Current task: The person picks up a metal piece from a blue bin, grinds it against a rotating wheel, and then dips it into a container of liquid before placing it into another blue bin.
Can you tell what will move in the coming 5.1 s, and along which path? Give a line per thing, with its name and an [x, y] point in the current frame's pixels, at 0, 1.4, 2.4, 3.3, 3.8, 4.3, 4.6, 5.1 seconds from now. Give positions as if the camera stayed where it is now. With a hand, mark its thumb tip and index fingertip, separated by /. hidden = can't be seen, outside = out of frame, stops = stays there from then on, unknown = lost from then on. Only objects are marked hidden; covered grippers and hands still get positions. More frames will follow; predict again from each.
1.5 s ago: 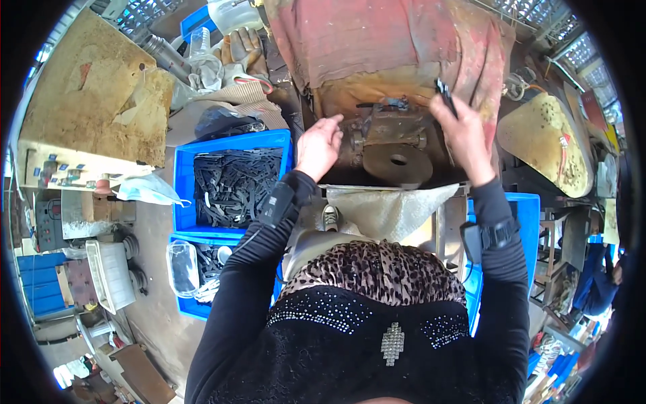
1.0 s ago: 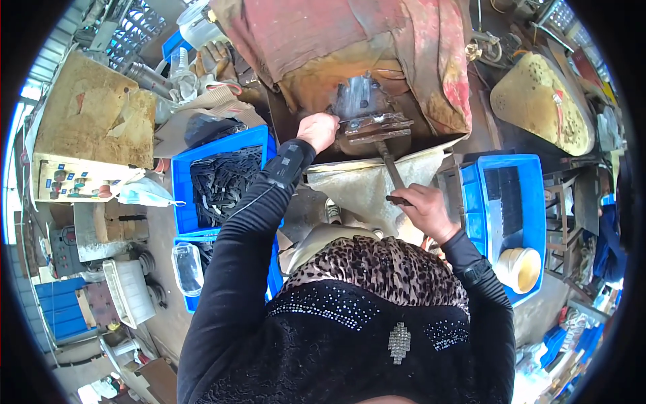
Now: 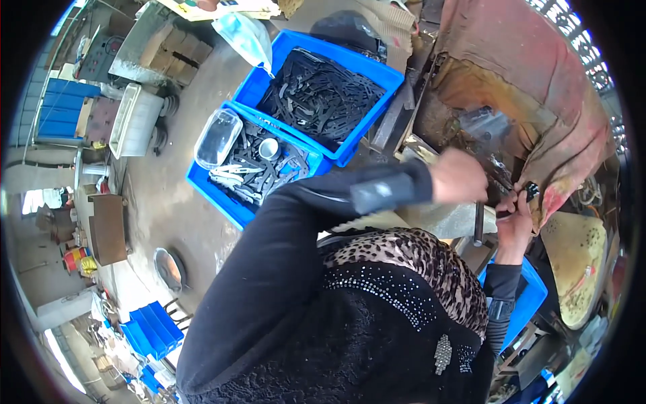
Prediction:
small steel thermos cup lid: [268, 149] hidden hidden [269, 141] outside outside outside outside
hinged metal grinding jig with lever handle: [493, 176] [492, 171] [502, 156] [511, 136] stops
bunch of thin black metal blades: [520, 199] [488, 245] [563, 159] [573, 93] [569, 89] [567, 92] stops
left hand: [472, 192]/[468, 189] [478, 135]/[488, 138] [348, 88]/[353, 78] [280, 148]/[248, 130] outside outside outside outside
right hand: [529, 193]/[518, 184] [477, 246]/[486, 231] [546, 157]/[550, 145] [564, 91]/[565, 91] [561, 88]/[563, 88] [558, 90]/[560, 89] stops

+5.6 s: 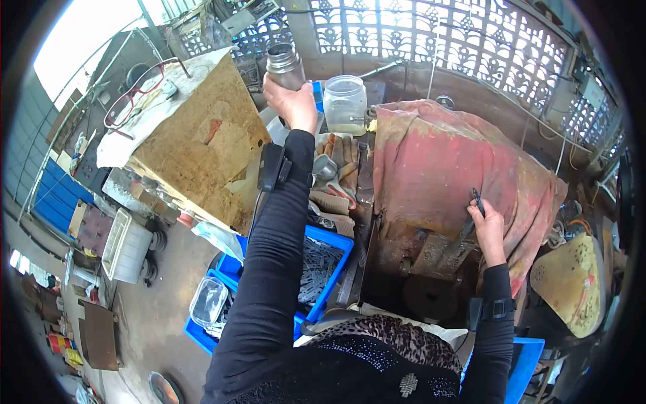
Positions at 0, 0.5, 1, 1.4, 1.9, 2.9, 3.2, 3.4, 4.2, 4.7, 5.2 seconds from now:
stainless steel thermos bottle: [287, 73] [342, 199] [373, 394] outside outside [403, 203] [303, 83] [278, 89] [273, 119] [277, 135] [277, 135]
bunch of thin black metal blades: [478, 204] [480, 199] [482, 193] [480, 192] [478, 194] [478, 196] [478, 201] [480, 205] [480, 205] [478, 202] [488, 184]
left hand: [306, 85]/[266, 76] [365, 235]/[322, 175] [385, 395]/[384, 372] outside outside [413, 249]/[371, 164] [325, 98]/[286, 77] [298, 98]/[266, 88] [288, 125]/[254, 129] [322, 138]/[288, 129] [271, 269]/[271, 261]
right hand: [471, 208]/[475, 206] [472, 205]/[475, 202] [473, 200]/[476, 198] [472, 200]/[475, 197] [471, 200]/[474, 197] [472, 203]/[475, 201] [472, 207]/[476, 205] [473, 209]/[476, 206] [472, 209]/[476, 207] [470, 207]/[473, 204] [477, 190]/[477, 184]

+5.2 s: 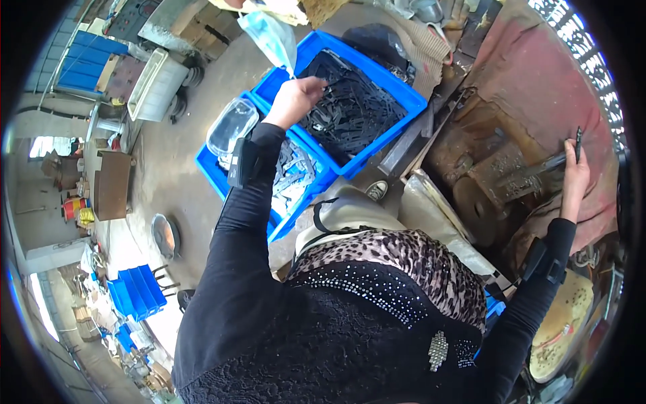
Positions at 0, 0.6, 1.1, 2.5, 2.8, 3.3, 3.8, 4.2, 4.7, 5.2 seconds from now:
hinged metal grinding jig with lever handle: [508, 176] [510, 185] [494, 202] [482, 208] stops
bunch of thin black metal blades: [577, 146] [571, 184] [466, 258] [512, 230] [512, 231] [517, 234] [516, 239] [509, 243] [504, 238] [511, 236]
thin black metal blade: hidden hidden [478, 170] hidden [302, 156] hidden hidden hidden hidden hidden
thin black metal blade: hidden hidden hidden hidden hidden hidden hidden hidden [340, 112] [490, 203]
left hand: [321, 95]/[325, 86] [374, 112]/[379, 109] [459, 153]/[458, 151] [375, 147]/[377, 143] [298, 155]/[299, 154] [279, 168]/[281, 167] [353, 131]/[355, 130] [344, 140]/[347, 139] [331, 117]/[336, 113] [483, 185]/[488, 181]
right hand: [567, 142]/[568, 138] [560, 180]/[559, 174] [459, 254]/[467, 249] [516, 229]/[510, 215] [511, 229]/[509, 217] [518, 232]/[517, 220] [518, 236]/[517, 224] [511, 241]/[509, 229] [506, 235]/[504, 222] [505, 236]/[503, 225]

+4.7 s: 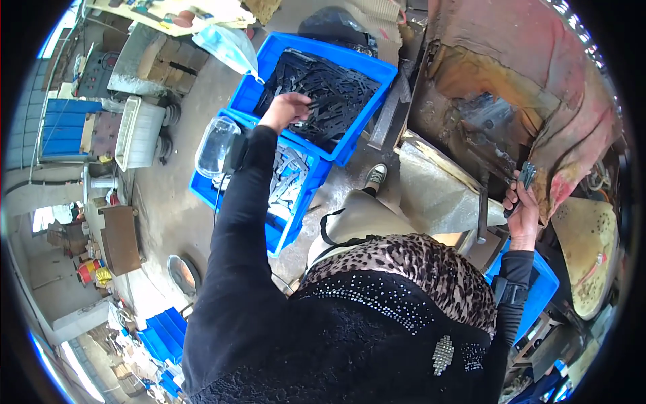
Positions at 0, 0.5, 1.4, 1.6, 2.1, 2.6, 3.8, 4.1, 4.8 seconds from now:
hinged metal grinding jig with lever handle: [490, 160] [490, 160] [487, 154] [484, 152] [482, 153] [489, 144] [502, 130] stops
bunch of thin black metal blades: [521, 187] [530, 181] [473, 231] [468, 228] [463, 229] [488, 213] [574, 109] [548, 138] [536, 164]
thin black metal blade: [316, 103] [499, 152] [478, 127] [476, 128] [481, 132] [503, 131] hidden hidden hidden
left hand: [308, 111]/[313, 105] [486, 134]/[489, 128] [461, 117]/[473, 118] [452, 119]/[472, 125] [451, 120]/[476, 130] [447, 106]/[465, 102] [440, 134]/[452, 128] [457, 124]/[464, 120] [535, 156]/[539, 160]
right hand: [522, 183]/[517, 170] [523, 184]/[518, 171] [460, 235]/[472, 214] [458, 232]/[470, 213] [459, 234]/[470, 215] [481, 213]/[495, 194] [560, 105]/[559, 101] [546, 138]/[541, 123] [532, 166]/[518, 170]

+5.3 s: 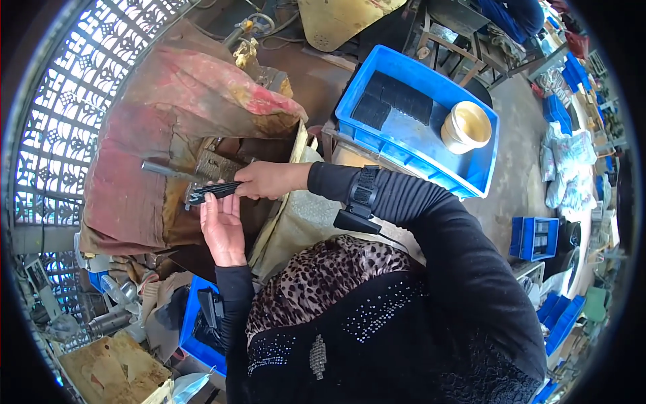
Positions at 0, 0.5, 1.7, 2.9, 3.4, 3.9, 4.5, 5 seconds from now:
bunch of thin black metal blades: [215, 191] [239, 184] hidden [435, 171] [376, 142] [348, 149] [353, 152] [351, 155]
left hand: [209, 196]/[209, 184] [248, 178]/[247, 176] [237, 193]/[229, 184] [238, 193]/[222, 182] [241, 195]/[224, 184] stops
right hand: [238, 195]/[249, 200] [268, 189]/[264, 176] [419, 163]/[421, 161] [434, 181]/[439, 187] [374, 149]/[374, 157] [349, 149]/[347, 154] [347, 149]/[352, 157] [346, 159]/[357, 156]

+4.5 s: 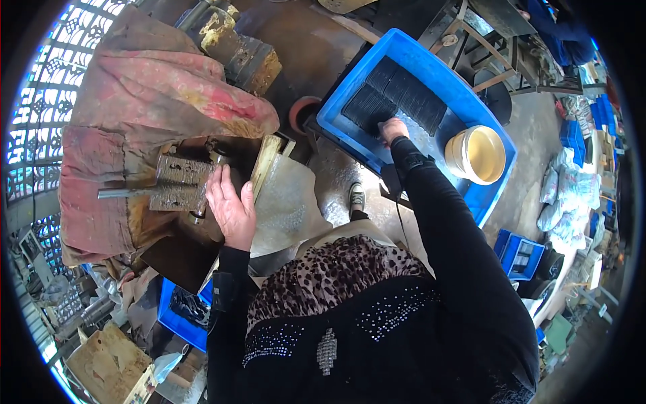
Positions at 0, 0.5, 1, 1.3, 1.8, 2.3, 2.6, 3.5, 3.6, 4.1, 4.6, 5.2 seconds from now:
hinged metal grinding jig with lever handle: [182, 185] [182, 185] [182, 185] [182, 185] [183, 183] [185, 184] [183, 185] [176, 184] [178, 184] [182, 183] [180, 186] [206, 194]
left hand: [249, 183]/[226, 166] [250, 183]/[226, 167] [234, 186]/[208, 171] [196, 242]/[180, 235] [200, 242]/[189, 233] [208, 239]/[197, 231] [205, 237]/[197, 232] [202, 241]/[199, 238] [200, 242]/[197, 239] [204, 243]/[199, 239] [199, 241]/[192, 235] [187, 219]/[186, 214]
right hand: [378, 124]/[382, 134] [375, 135]/[387, 133] [379, 115]/[384, 117] [255, 80]/[260, 75] [118, 179]/[122, 158] [115, 175]/[122, 159] [112, 178]/[119, 162] [105, 181]/[112, 163] [104, 180]/[113, 161] [107, 180]/[115, 159] [106, 181]/[113, 163] [238, 263]/[228, 256]

